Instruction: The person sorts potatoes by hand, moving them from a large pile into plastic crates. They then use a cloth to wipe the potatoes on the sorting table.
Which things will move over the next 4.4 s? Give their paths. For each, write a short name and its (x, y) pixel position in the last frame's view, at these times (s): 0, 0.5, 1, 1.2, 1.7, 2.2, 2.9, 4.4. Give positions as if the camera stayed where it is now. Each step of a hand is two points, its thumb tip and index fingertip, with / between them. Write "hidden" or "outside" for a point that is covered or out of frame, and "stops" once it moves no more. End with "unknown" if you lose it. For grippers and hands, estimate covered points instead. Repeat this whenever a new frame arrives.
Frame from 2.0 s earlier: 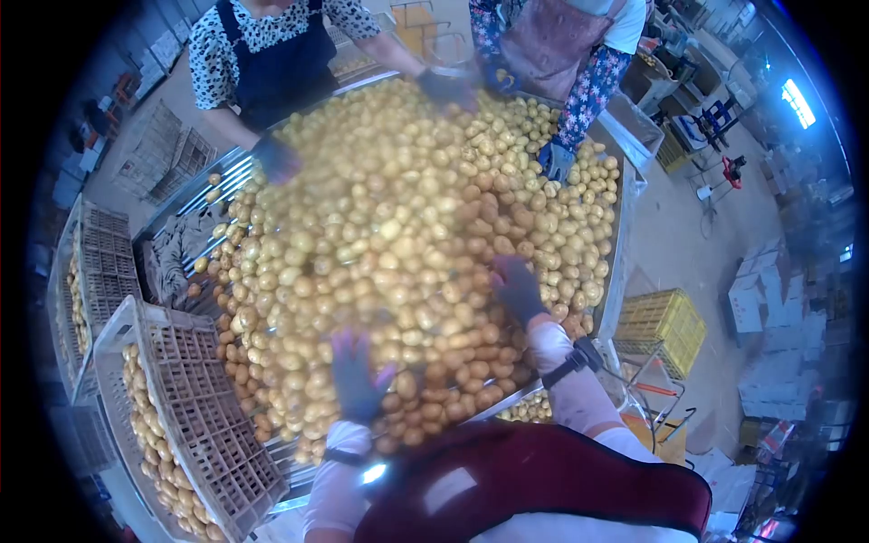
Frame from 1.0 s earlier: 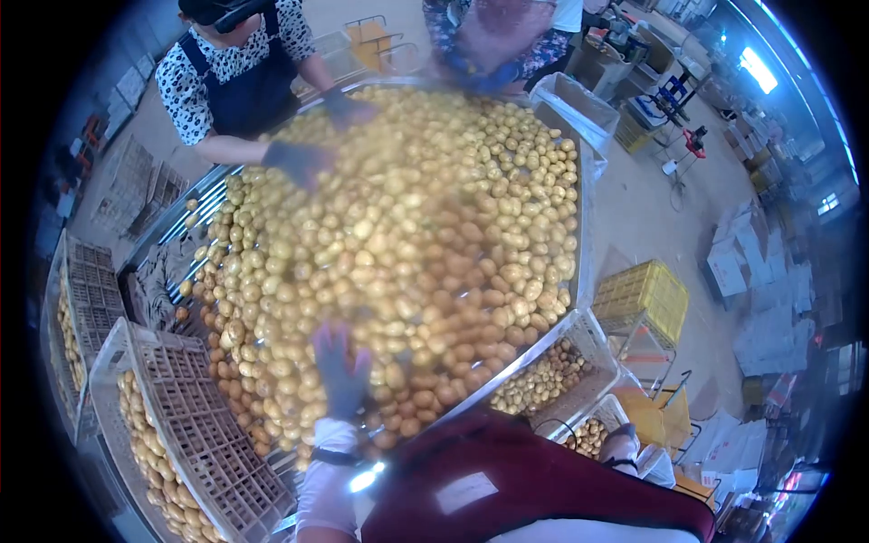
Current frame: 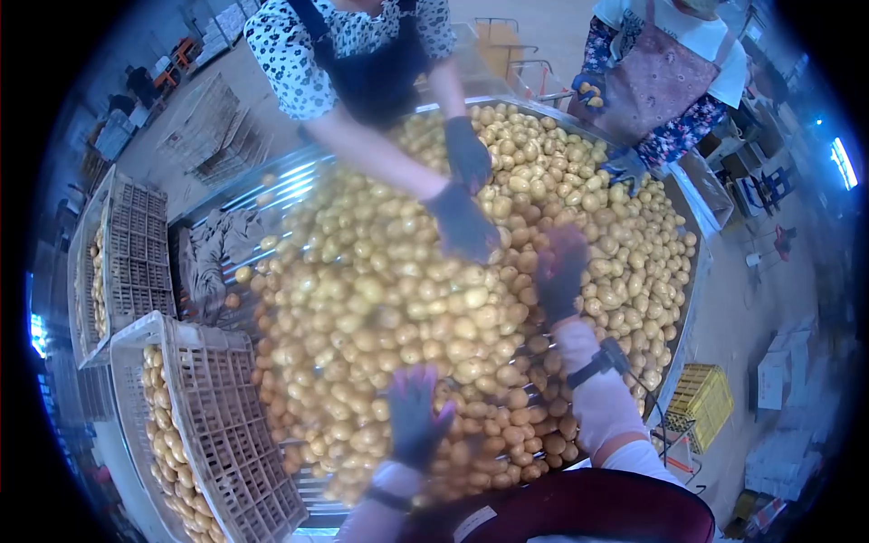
left hand: (454, 404)/(436, 367) (451, 404)/(436, 369) (449, 403)/(437, 368) (450, 404)/(437, 370) (396, 384)/(377, 359) (402, 433)/(396, 417) (412, 451)/(398, 414) (345, 445)/(324, 414)
right hand: (532, 258)/(537, 236) (508, 320)/(518, 307) (449, 281)/(450, 250) (478, 304)/(478, 279) (539, 395)/(538, 384) (405, 338)/(398, 332) (521, 425)/(474, 423) (398, 397)/(392, 376)

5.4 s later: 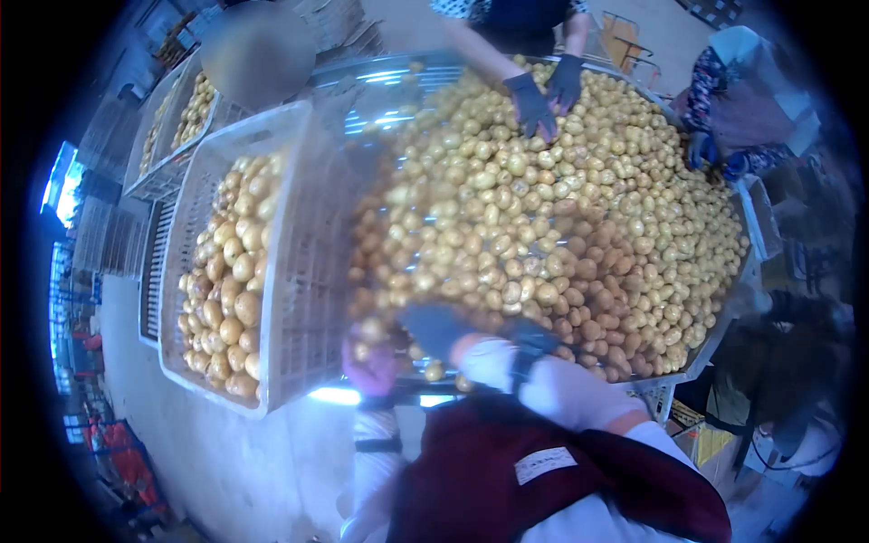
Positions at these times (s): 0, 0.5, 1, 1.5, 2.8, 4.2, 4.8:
grey-brown cloth: hidden hidden hidden hidden (529, 324) (624, 315) (594, 307)
handful of yellow potatoes: (369, 334) (489, 341) hidden hidden hidden hidden hidden
handful of yellow potatoes: hidden (526, 370) (660, 428) hidden hidden hidden hidden
left hand: (341, 335)/(357, 328) (492, 351)/(492, 320) (635, 445)/(648, 442) (618, 463)/(640, 453) (497, 298)/(495, 295) (545, 277)/(545, 267) (581, 331)/(583, 272)
right hand: (404, 327)/(398, 324) (529, 328)/(497, 319) (663, 427)/(660, 412) (587, 532)/(594, 519) (569, 305)/(574, 302) (669, 333)/(678, 327) (729, 322)/(730, 309)

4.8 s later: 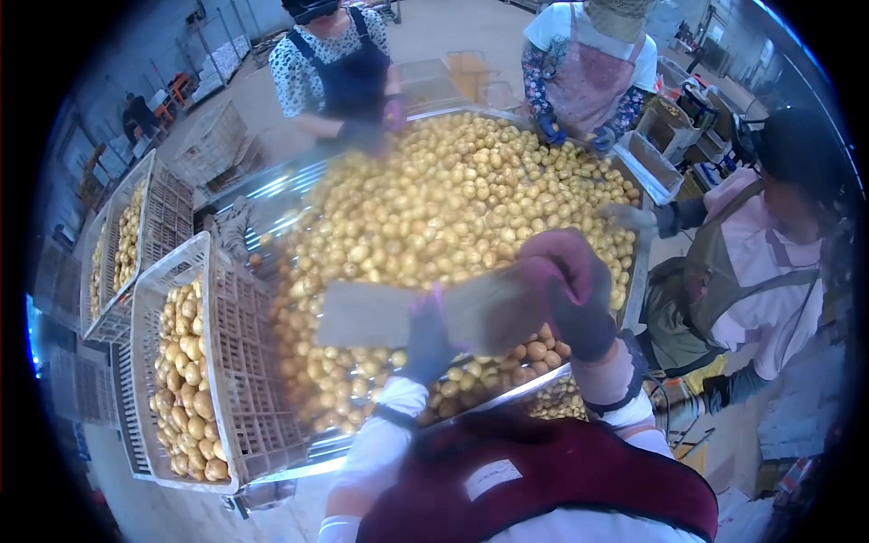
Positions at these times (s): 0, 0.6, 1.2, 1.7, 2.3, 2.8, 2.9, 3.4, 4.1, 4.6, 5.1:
grey-brown cloth: (441, 312) (433, 281) (494, 377) (518, 540) outside outside outside outside outside outside outside
left hand: (472, 341)/(446, 291) (483, 261)/(474, 270) (461, 335)/(485, 320) (547, 527)/(555, 529) outside outside outside outside outside outside outside
right hand: (534, 263)/(532, 252) (487, 338)/(476, 326) (503, 391)/(495, 370) outside outside outside outside outside outside outside outside

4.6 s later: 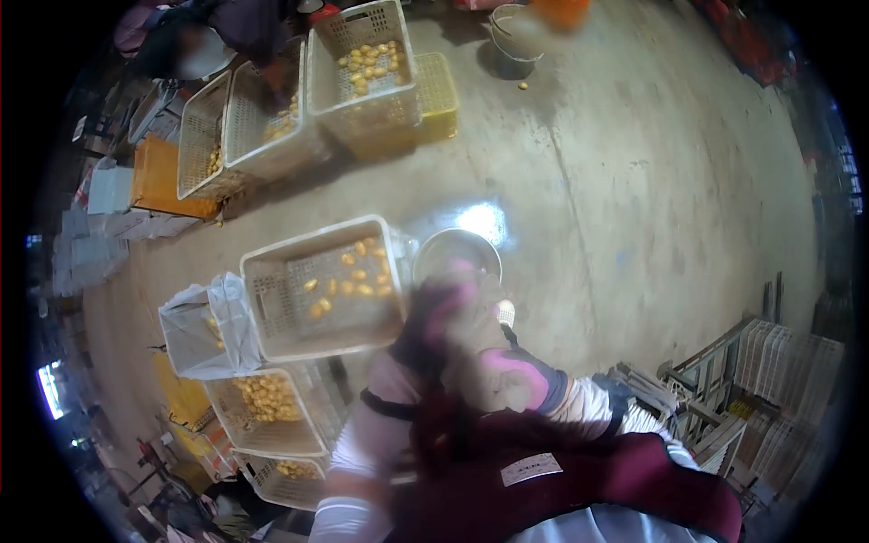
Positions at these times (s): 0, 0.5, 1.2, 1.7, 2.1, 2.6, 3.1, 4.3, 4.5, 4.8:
grey-brown cloth: (475, 346) (465, 277) (463, 276) (484, 296) (484, 279) (494, 306) (490, 341) (404, 368) (323, 503) outside
left hand: (483, 319)/(485, 291) (450, 321)/(440, 308) (421, 226)/(457, 220) (462, 281)/(479, 269) (478, 298)/(472, 277) (517, 347)/(515, 332) (516, 333)/(527, 313) (374, 359)/(366, 349) (297, 527)/(296, 514) outside
right hand: (485, 368)/(459, 366) (451, 308)/(466, 282) (476, 299)/(453, 273) (490, 297)/(457, 282) (540, 293)/(497, 291) (526, 267)/(495, 281) (488, 437)/(479, 419) (418, 412)/(409, 411) (354, 494)/(340, 497) (346, 485)/(336, 485)

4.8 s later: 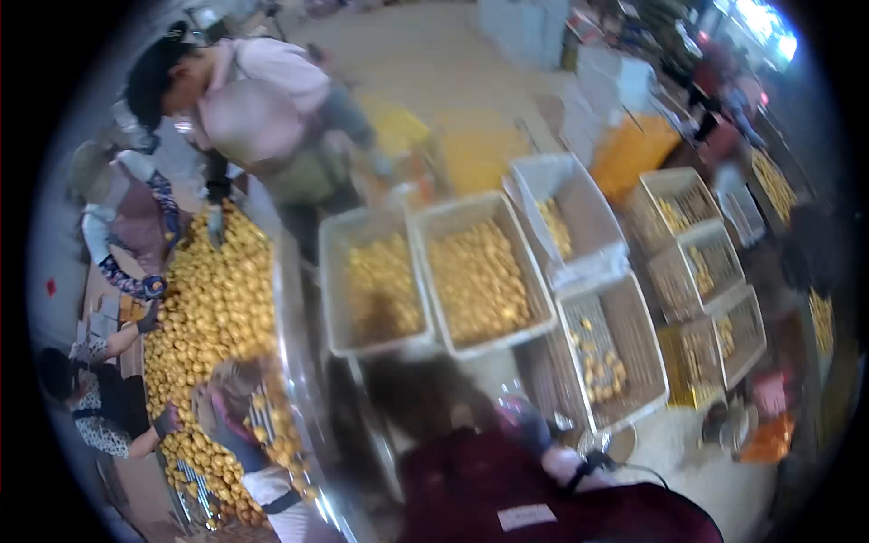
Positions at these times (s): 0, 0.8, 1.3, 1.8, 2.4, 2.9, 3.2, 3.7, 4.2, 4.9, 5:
grey-brown cloth: (231, 391) (241, 397) (241, 397) (241, 397) (241, 397) (241, 397) (241, 397) (241, 397) (241, 397) (236, 403) (246, 407)
yellow potato: hidden hidden hidden hidden hidden hidden hidden (508, 265) (563, 305) hidden hidden
left hand: (219, 394)/(208, 384) (296, 341)/(271, 326) unknown
right hand: (503, 420)/(500, 408) (515, 295)/(515, 294) (475, 296)/(473, 289) (478, 284)/(478, 280) (456, 293)/(456, 286) (508, 294)/(518, 281) (467, 321)/(472, 317) (494, 281)/(491, 273) (557, 299)/(558, 296) (272, 355)/(259, 333) (264, 368)/(250, 349)

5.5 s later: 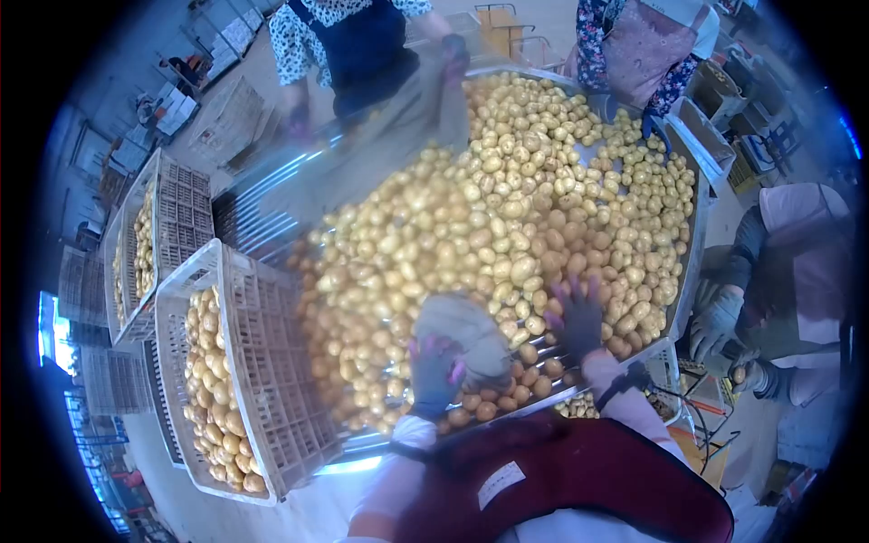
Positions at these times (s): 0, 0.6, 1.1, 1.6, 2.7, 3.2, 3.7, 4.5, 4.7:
grey-brown cloth: (462, 339) (478, 332) (472, 341) (506, 355) (449, 358) (496, 362) (559, 364) (461, 339) (459, 323)
left hand: (459, 364)/(459, 351) (487, 361)/(479, 339) (343, 312)/(321, 301) (496, 303)/(474, 275) (270, 371)/(265, 340) (481, 391)/(464, 365) (447, 379)/(444, 368) (394, 348)/(379, 329) (397, 323)/(381, 309)
right hand: (549, 311)/(556, 284) (480, 297)/(474, 287) (488, 296)/(488, 275) (521, 326)/(527, 315) (677, 282)/(679, 252) (524, 352)/(519, 326) (718, 358)/(741, 327) (522, 299)/(527, 266) (521, 251)/(528, 219)

